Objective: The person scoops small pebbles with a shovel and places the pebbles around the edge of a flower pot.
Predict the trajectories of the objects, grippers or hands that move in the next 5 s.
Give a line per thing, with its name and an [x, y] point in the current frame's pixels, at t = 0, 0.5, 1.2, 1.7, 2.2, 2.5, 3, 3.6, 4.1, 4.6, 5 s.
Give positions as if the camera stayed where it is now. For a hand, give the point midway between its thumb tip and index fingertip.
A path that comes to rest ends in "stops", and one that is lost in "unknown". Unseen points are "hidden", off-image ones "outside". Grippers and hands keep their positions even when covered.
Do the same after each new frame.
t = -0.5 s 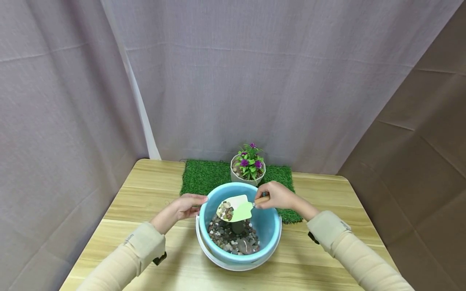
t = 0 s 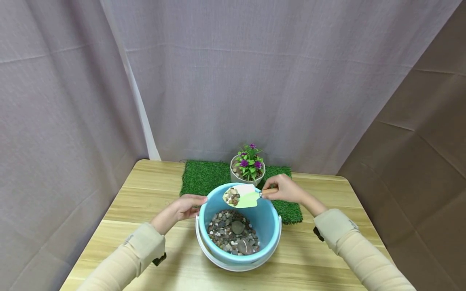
light green shovel with wooden handle: [247, 195] [257, 185] [279, 182] [282, 189] [272, 190] [269, 190] [258, 185] [252, 179] stops
scoop of small pebbles: [232, 196] [243, 185] [266, 180] [269, 186] [259, 185] [256, 184] [245, 180] [239, 175] [237, 172] hidden hidden
right hand: [270, 195] [280, 187] [301, 185] [303, 191] [291, 194] [289, 193] [277, 189] [271, 182] [269, 181] [271, 178] [276, 180]

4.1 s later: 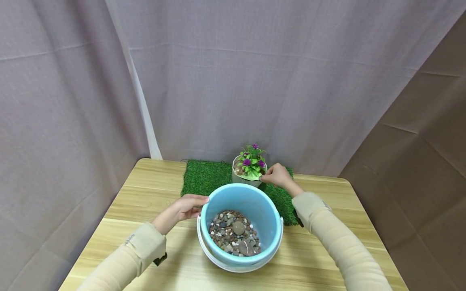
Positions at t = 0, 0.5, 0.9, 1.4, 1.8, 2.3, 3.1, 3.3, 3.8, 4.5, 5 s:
light green shovel with wooden handle: [252, 175] [252, 175] [255, 176] [259, 182] [254, 202] [249, 222] [244, 229] [241, 230] [233, 235] [235, 223] [236, 215]
scoop of small pebbles: hidden hidden hidden hidden hidden hidden hidden hidden hidden [219, 231] [219, 221]
right hand: [272, 181] [274, 177] [279, 179] [282, 186] [279, 203] [277, 216] [267, 223] [262, 222] [253, 227] [259, 216] [260, 210]

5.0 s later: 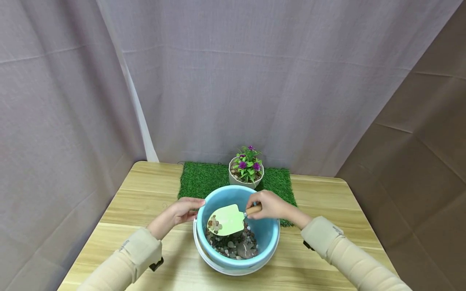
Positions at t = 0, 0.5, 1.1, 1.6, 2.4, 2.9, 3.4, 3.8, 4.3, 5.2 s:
light green shovel with wooden handle: [232, 219] [236, 209] [248, 196] [259, 183] [278, 184] [273, 190] [261, 192] [249, 185] [244, 179] [245, 174]
scoop of small pebbles: [215, 225] [219, 213] [232, 197] [244, 182] [264, 180] [259, 186] [249, 185] [234, 181] [231, 173] hidden
right hand: [256, 213] [261, 205] [272, 195] [282, 185] [300, 187] [295, 194] [281, 197] [270, 192] [263, 184] [263, 175]

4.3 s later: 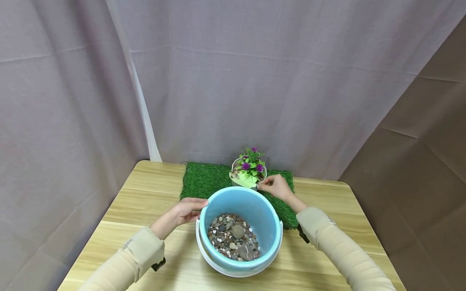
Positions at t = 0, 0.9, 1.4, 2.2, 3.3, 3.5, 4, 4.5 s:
light green shovel with wooden handle: [248, 181] [248, 176] [247, 179] [238, 214] [230, 230] [232, 225] [237, 209] [238, 192]
scoop of small pebbles: hidden hidden hidden hidden [214, 236] [214, 231] [218, 210] [220, 189]
right hand: [267, 186] [267, 177] [269, 184] [265, 211] [254, 224] [257, 220] [261, 207] [262, 195]

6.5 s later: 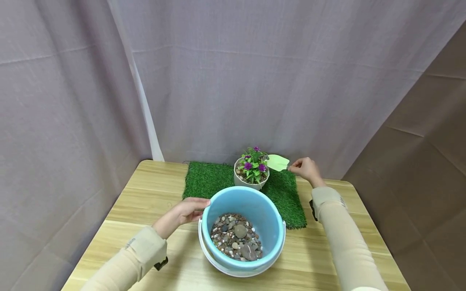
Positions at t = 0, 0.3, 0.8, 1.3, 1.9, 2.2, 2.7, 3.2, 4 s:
light green shovel with wooden handle: [279, 163] [275, 162] [268, 159] [264, 154] [267, 154] [270, 157] [280, 166] [291, 189] [290, 213]
left hand: [220, 202] [220, 202] [220, 201] [220, 201] [219, 201] [219, 201] [209, 204] [193, 206] [182, 214]
right hand: [298, 169] [293, 168] [284, 164] [280, 158] [284, 158] [288, 161] [301, 171] [309, 200] [303, 226]

